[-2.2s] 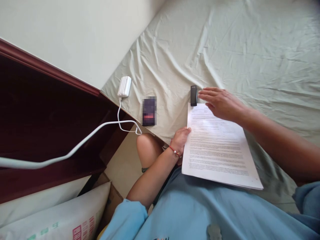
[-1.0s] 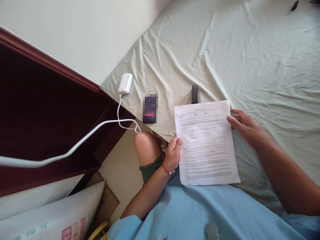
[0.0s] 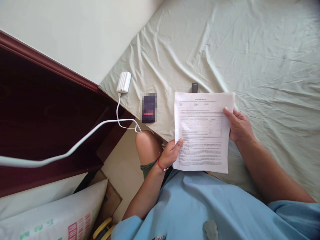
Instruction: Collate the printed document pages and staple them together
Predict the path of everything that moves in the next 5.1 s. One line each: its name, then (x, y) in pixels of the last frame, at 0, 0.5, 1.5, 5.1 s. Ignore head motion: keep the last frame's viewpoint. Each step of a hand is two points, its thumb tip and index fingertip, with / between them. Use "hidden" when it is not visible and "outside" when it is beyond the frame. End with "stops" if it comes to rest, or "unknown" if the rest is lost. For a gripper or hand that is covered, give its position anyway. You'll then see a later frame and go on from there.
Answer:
stack of printed document pages: (203, 132) (206, 136) (204, 135) (197, 137)
left hand: (184, 139)/(190, 140) (192, 146)/(195, 145) (190, 141)/(191, 142) unknown
right hand: (222, 108)/(220, 111) (228, 107)/(231, 110) (230, 108)/(235, 113) (221, 114)/(223, 114)

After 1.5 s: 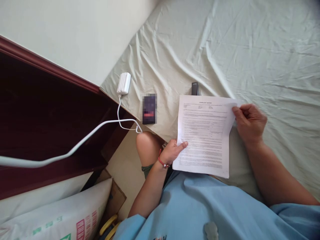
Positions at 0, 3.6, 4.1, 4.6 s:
stack of printed document pages: (205, 136) (198, 138) (198, 138) (200, 134)
right hand: (232, 108)/(237, 113) (222, 114)/(225, 114) (222, 114)/(227, 116) (223, 115)/(227, 117)

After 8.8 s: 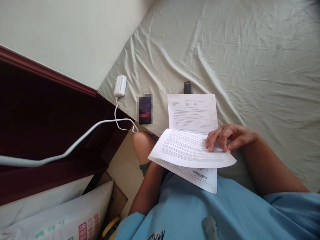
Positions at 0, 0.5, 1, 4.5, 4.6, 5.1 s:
stack of printed document pages: (193, 137) (192, 136) (194, 130) (192, 135) (192, 135) (191, 132)
right hand: (232, 155)/(226, 154) (229, 150)/(223, 150) (214, 112)/(219, 113) (219, 156)/(199, 139) (221, 158)/(198, 133) (218, 151)/(199, 122)

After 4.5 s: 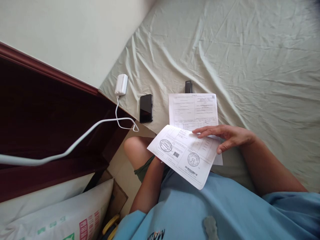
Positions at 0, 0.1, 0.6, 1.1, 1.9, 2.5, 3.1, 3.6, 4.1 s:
stack of printed document pages: (193, 135) (192, 135) (191, 131) (192, 129) (193, 126) (200, 129) (203, 132) (206, 142) (208, 146)
right hand: (219, 155)/(199, 138) (221, 157)/(198, 133) (218, 151)/(200, 121) (220, 116)/(212, 103) (222, 103)/(225, 98) (218, 109)/(212, 106) (216, 109)/(214, 113) (220, 101)/(213, 94) (198, 106)/(200, 113)

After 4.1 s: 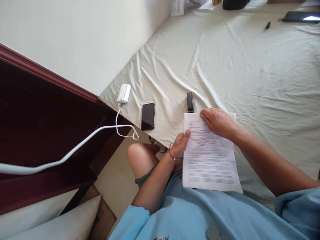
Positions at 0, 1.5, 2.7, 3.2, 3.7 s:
stack of printed document pages: (210, 151) (210, 153) (212, 145) (212, 145) (206, 142)
left hand: (190, 130)/(198, 135) (190, 120)/(190, 126) (189, 119)/(190, 123) (188, 118)/(190, 123) (178, 122)/(181, 129)
right hand: (201, 115)/(202, 121) (196, 116)/(196, 121) (198, 110)/(187, 107) (197, 112)/(187, 109) (219, 115)/(217, 107)

